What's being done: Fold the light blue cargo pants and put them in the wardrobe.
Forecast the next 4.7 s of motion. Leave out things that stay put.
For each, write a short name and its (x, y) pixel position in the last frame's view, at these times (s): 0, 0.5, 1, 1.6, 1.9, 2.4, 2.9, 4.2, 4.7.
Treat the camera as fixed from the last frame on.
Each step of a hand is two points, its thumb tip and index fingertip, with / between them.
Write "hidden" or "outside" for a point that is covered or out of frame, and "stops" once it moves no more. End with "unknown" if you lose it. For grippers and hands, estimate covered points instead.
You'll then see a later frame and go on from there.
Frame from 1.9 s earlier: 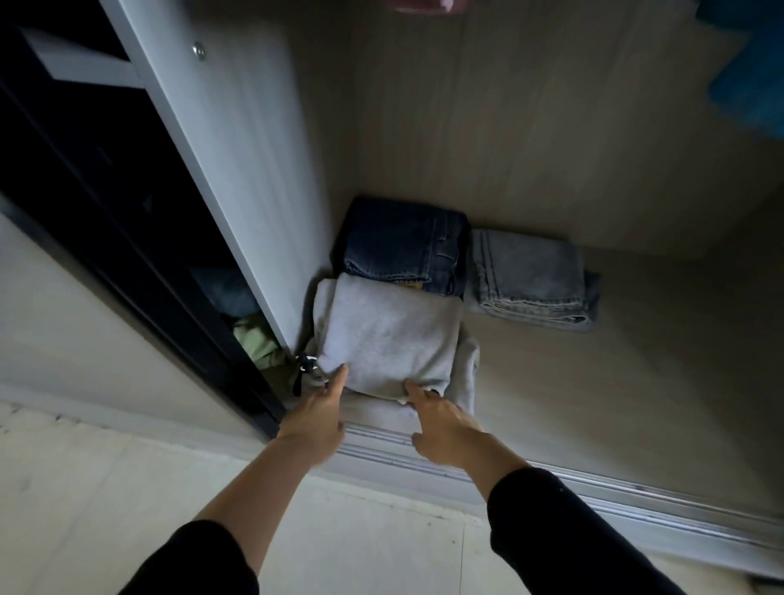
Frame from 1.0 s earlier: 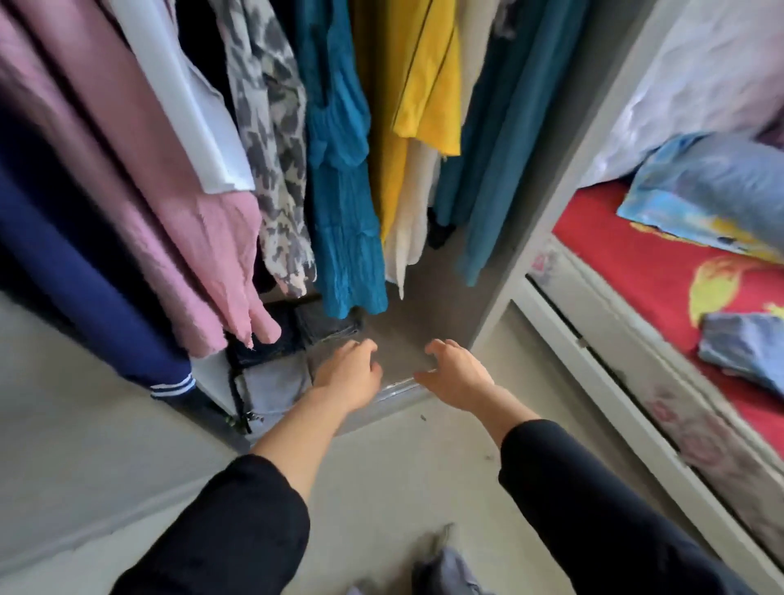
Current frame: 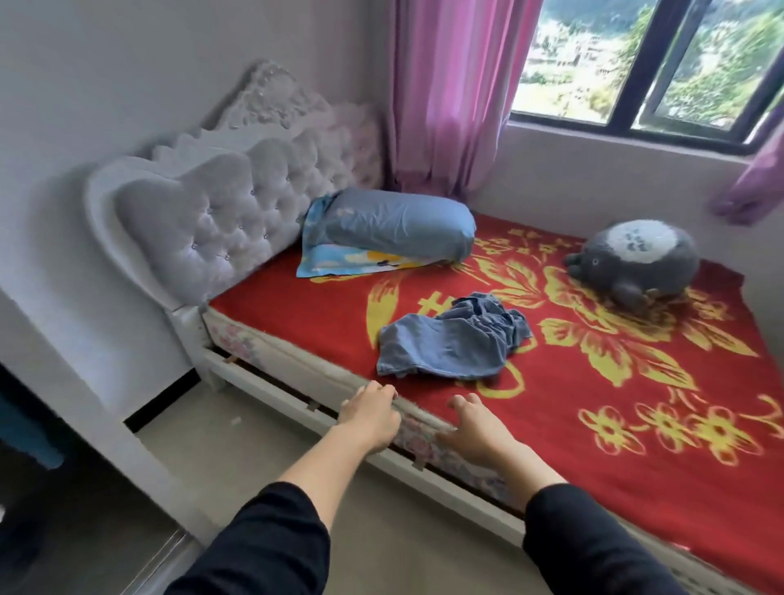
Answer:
light blue cargo pants: (453, 340) (453, 340) (453, 340) (462, 344) (458, 354) (442, 362) (450, 348) (456, 347) (455, 356)
left hand: (392, 406)/(393, 390) (456, 317)/(457, 313) (481, 302)/(480, 302) (484, 326)/(485, 325) (455, 332)/(457, 324) (426, 328)/(426, 332) (484, 322)/(472, 333) (461, 299)/(451, 295) (420, 307)/(422, 311)
right hand: (438, 434)/(450, 409) (480, 331)/(491, 325) (520, 319)/(527, 323) (522, 333)/(518, 327) (500, 348)/(504, 341) (507, 339)/(510, 340) (478, 343)/(472, 352) (491, 351)/(500, 333) (523, 333)/(523, 338)

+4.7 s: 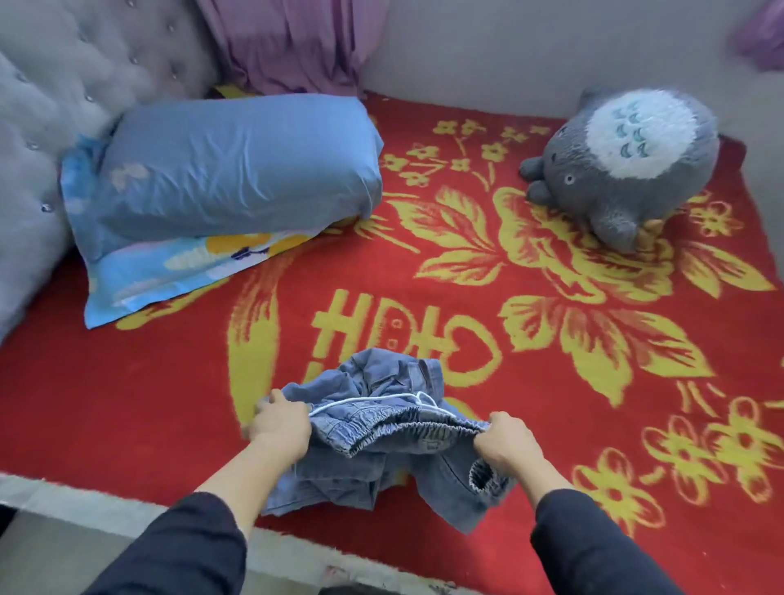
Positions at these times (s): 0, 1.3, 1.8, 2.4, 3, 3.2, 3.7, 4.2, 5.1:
light blue cargo pants: (382, 436) (478, 325) (475, 351) (459, 422) (452, 386) (453, 371) (450, 354) (447, 335) (445, 342)
left hand: (289, 436)/(301, 422) (382, 396)/(399, 385) (388, 435)/(393, 425) (345, 519)/(342, 527) (386, 313)/(385, 313) (402, 297)/(397, 300) (397, 288)/(377, 276) stops
right hand: (490, 441)/(489, 438) (543, 436)/(529, 409) (532, 498)/(517, 469) (494, 558)/(494, 553) (458, 339)/(465, 335) (452, 317)/(461, 321) (484, 276)/(495, 270) (461, 240)/(466, 242) (444, 297)/(449, 278)

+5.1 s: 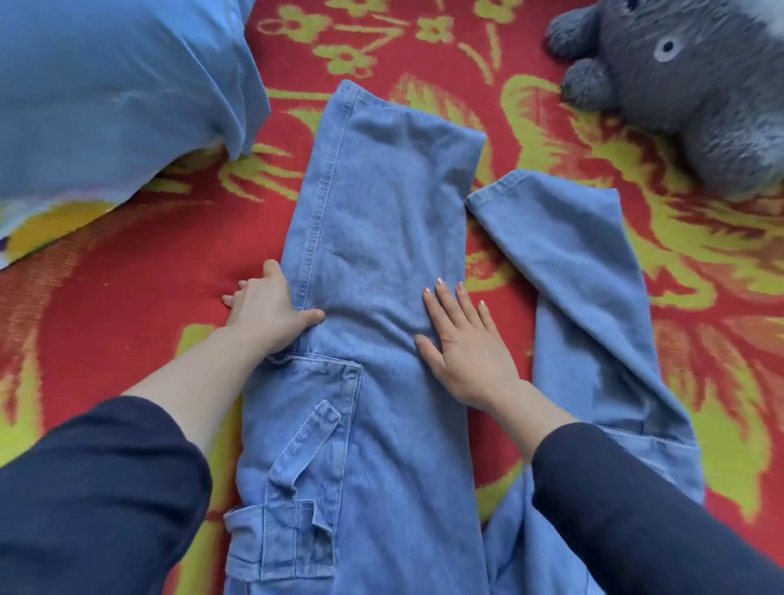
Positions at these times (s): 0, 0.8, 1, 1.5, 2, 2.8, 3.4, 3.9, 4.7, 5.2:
light blue cargo pants: (429, 429) (473, 576) (483, 570) (486, 544) outside outside (340, 578) (372, 571) (377, 404) (372, 392)
left hand: (320, 314)/(275, 285) (608, 507)/(552, 450) (608, 474)/(564, 427) (616, 480)/(560, 425) outside outside outside outside (323, 376)/(250, 336) (317, 376)/(249, 334)
right hand: (420, 331)/(428, 285) (749, 441)/(750, 454) (718, 407)/(750, 356) outside (751, 384)/(765, 387) (428, 406)/(418, 338) outside outside (377, 51)/(382, 78) (399, 276)/(430, 234)

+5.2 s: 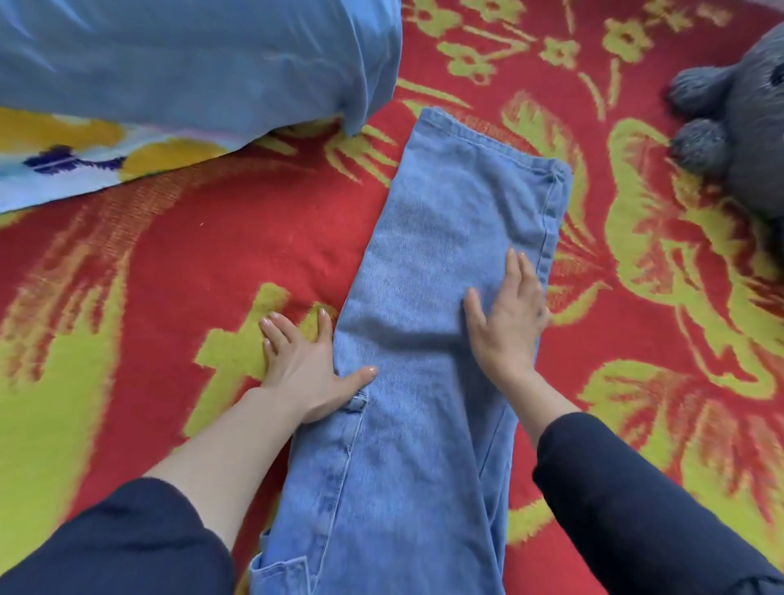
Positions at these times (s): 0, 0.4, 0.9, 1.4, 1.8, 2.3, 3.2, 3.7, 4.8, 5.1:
light blue cargo pants: (423, 393) (422, 422) (397, 545) outside outside outside (435, 520) (428, 499) outside outside
left hand: (376, 363)/(318, 305) (381, 371)/(318, 303) (315, 584)/(309, 534) outside outside outside (423, 453)/(410, 364) outside/(277, 561) outside outside
right hand: (475, 289)/(514, 256) (528, 293)/(532, 309) outside outside outside outside (489, 478)/(530, 412) outside outside outside

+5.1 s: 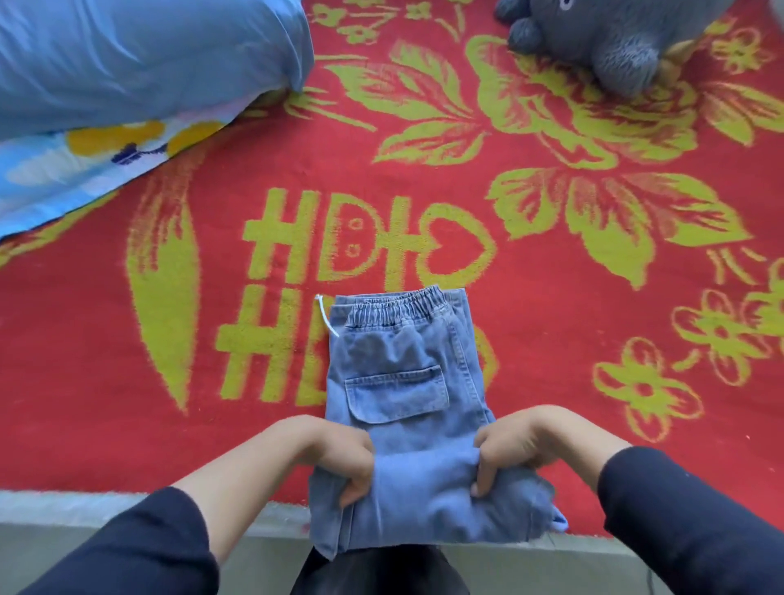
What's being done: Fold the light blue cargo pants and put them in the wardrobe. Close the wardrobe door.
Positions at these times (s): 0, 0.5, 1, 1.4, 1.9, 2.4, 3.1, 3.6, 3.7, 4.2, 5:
light blue cargo pants: (416, 429) (410, 353) (407, 355) (399, 429) outside hidden outside outside outside outside outside
left hand: (342, 499)/(353, 493) (357, 283)/(363, 266) (392, 299)/(368, 286) (374, 418)/(365, 375) outside unknown
right hand: (477, 497)/(478, 489) (446, 292)/(450, 280) (427, 323)/(431, 287) (439, 381)/(441, 360) outside unknown

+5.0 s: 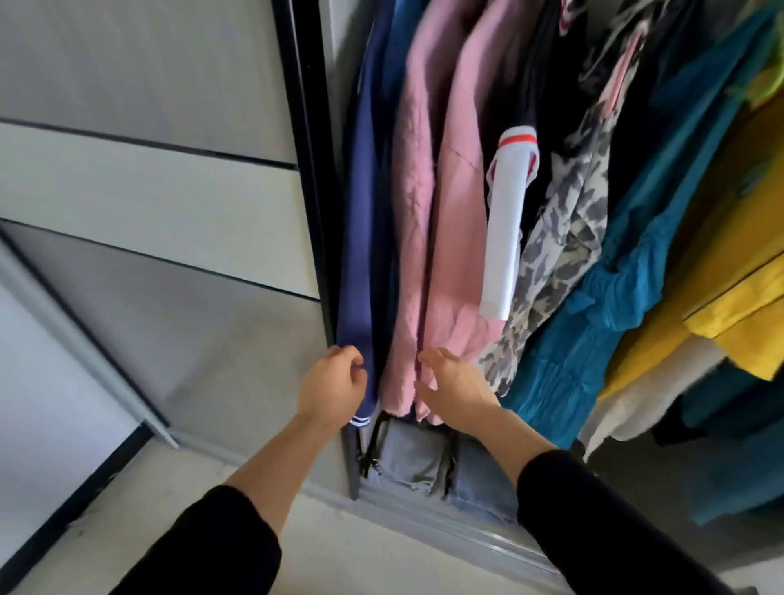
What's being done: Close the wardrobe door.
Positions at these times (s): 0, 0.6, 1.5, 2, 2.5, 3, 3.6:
gray sliding wardrobe door: (178, 245) (130, 189) (231, 204) (411, 204) (613, 199) outside outside
left hand: (354, 368)/(359, 362) (334, 290)/(312, 291) (423, 310)/(407, 318) (538, 333)/(545, 307) (678, 312)/(733, 185) (775, 359)/outside outside
right hand: (419, 379)/(420, 355) (294, 188)/(326, 179) (428, 193)/(449, 190) (631, 213)/(662, 109) outside outside outside

